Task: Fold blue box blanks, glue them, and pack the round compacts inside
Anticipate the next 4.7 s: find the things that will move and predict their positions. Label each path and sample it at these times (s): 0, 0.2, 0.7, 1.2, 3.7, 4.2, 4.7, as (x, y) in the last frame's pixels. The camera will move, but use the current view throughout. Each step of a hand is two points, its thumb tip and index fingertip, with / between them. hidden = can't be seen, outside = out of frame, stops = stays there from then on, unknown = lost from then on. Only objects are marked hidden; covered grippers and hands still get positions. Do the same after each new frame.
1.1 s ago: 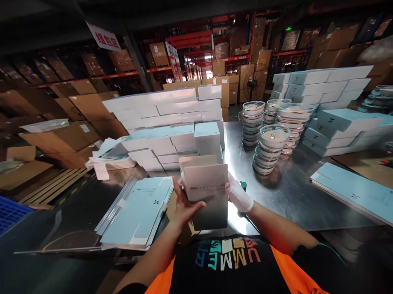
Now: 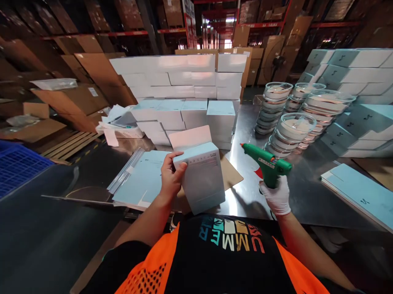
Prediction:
light blue carton: (201, 176) (209, 172) (212, 173) (213, 176) (208, 177) (194, 175) (206, 172)
green glue gun: (267, 163) (255, 170) (256, 158) (241, 176) (241, 176) (232, 169) (238, 165)
left hand: (185, 162)/(182, 154) (204, 167)/(196, 157) (206, 170)/(198, 159) (199, 165)/(197, 157) (202, 191)/(196, 174) (185, 184)/(180, 174) (202, 171)/(197, 162)
right hand: (260, 178)/(266, 167) (244, 178)/(243, 174) (239, 166)/(242, 171) (238, 155)/(234, 157) (221, 170)/(223, 160) (232, 183)/(237, 171) unknown

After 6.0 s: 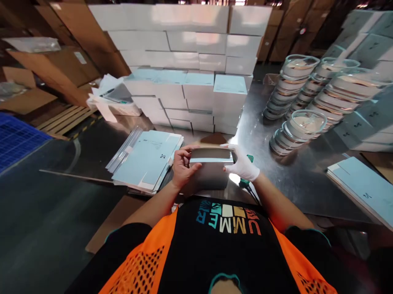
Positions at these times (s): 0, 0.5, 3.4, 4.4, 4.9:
light blue carton: (211, 167) (205, 166) (141, 66) stops
light blue carton: (149, 158) (149, 158) (230, 173) (212, 161) (220, 159)
green glue gun: (247, 170) (247, 170) (247, 170) (252, 166) (256, 162)
left hand: (200, 165)/(193, 155) (199, 174)/(200, 161) unknown
right hand: (217, 167)/(220, 148) (219, 172)/(216, 159) (236, 165)/(227, 144) unknown

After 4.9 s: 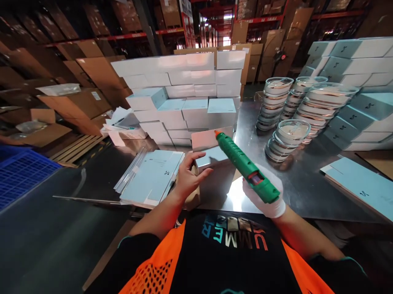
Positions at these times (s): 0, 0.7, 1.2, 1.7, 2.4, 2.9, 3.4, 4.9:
light blue carton: (214, 166) (214, 169) (219, 173) (219, 175) (219, 162) (219, 156) (217, 175) (204, 168)
green glue gun: (246, 167) (253, 152) (248, 179) (248, 179) (248, 179) (248, 179) (248, 179) (245, 159)
round clear compacts: (292, 132) (292, 132) (292, 132) (292, 132) (300, 133) (302, 119) (217, 168) hidden
right hand: (237, 179)/(238, 169) (241, 162)/(241, 167) (239, 151)/(235, 149) (229, 169)/(223, 167) (301, 135)/(296, 134) (313, 121)/(310, 123) (235, 158)/(234, 143) (235, 173)/(236, 170)

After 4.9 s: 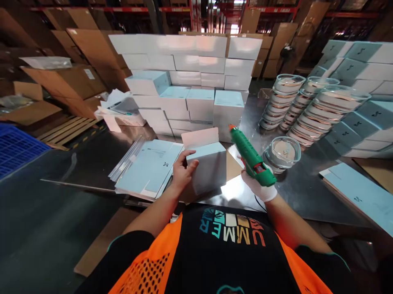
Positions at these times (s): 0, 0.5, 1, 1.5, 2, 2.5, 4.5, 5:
light blue carton: (207, 163) (211, 166) (206, 167) (207, 172) (209, 171) (207, 134) (174, 84) (174, 84)
light blue carton: (150, 167) (150, 167) (150, 167) (150, 167) (150, 167) (150, 167) (217, 161) (205, 157)
green glue gun: (252, 158) (241, 156) (236, 167) (242, 165) (242, 165) (242, 165) hidden hidden
left hand: (197, 159)/(194, 153) (209, 167)/(204, 158) (193, 161)/(193, 155) (198, 169)/(190, 157) (197, 175)/(195, 152) (201, 149)/(200, 151) (212, 170)/(204, 153) (195, 157)/(189, 146)
right hand: (239, 171)/(239, 168) (234, 168)/(241, 170) (238, 157)/(241, 163) (216, 175)/(218, 158) (214, 178)/(217, 153) (228, 156)/(231, 141) (233, 144)/(229, 143) unknown

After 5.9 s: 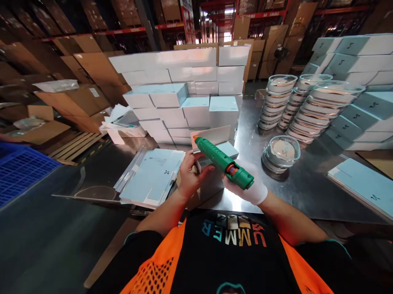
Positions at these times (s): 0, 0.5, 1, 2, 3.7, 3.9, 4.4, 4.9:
light blue carton: (213, 163) (209, 168) (219, 168) (229, 132) (218, 176) (221, 175) (202, 180) (199, 180)
green glue gun: (222, 162) (240, 163) (248, 182) (248, 182) (248, 182) (248, 182) (248, 182) (235, 169)
round clear compacts: (283, 150) (283, 150) (283, 150) (285, 151) (251, 159) (222, 164) hidden hidden
left hand: (212, 166)/(205, 156) (200, 160)/(195, 152) (210, 168)/(205, 157) (228, 159)/(228, 160) (207, 185)/(199, 167) (208, 195)/(202, 180) (197, 185)/(196, 173) (191, 177)/(186, 167)
right hand: (223, 176)/(225, 176) (236, 157)/(233, 168) (230, 159)/(227, 144) (281, 159)/(279, 159) (260, 148)/(258, 150) (233, 158)/(233, 144) (213, 169)/(215, 163) (235, 182)/(240, 170)

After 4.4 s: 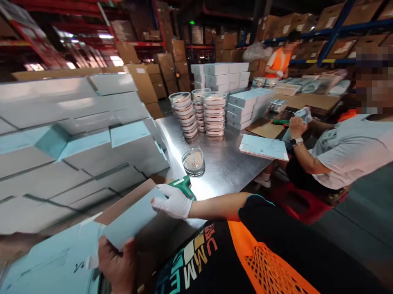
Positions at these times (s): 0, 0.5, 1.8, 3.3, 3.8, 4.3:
light blue carton: (135, 229) (127, 233) (126, 217) (73, 132) stops
light blue carton: (52, 265) (52, 265) (52, 265) (52, 265) (53, 279) (99, 209)
green glue gun: (184, 186) (172, 188) (172, 190) (172, 188) (173, 187) (181, 182)
left hand: (137, 236)/(128, 223) (117, 236)/(105, 228) (115, 219)/(109, 214) (44, 143)/(71, 147) (42, 273)/outside unknown
right hand: (145, 206)/(146, 196) (183, 197)/(182, 183) (170, 180)/(180, 187) (179, 189)/(175, 178) (181, 196)/(177, 193) (151, 193)/(144, 177)

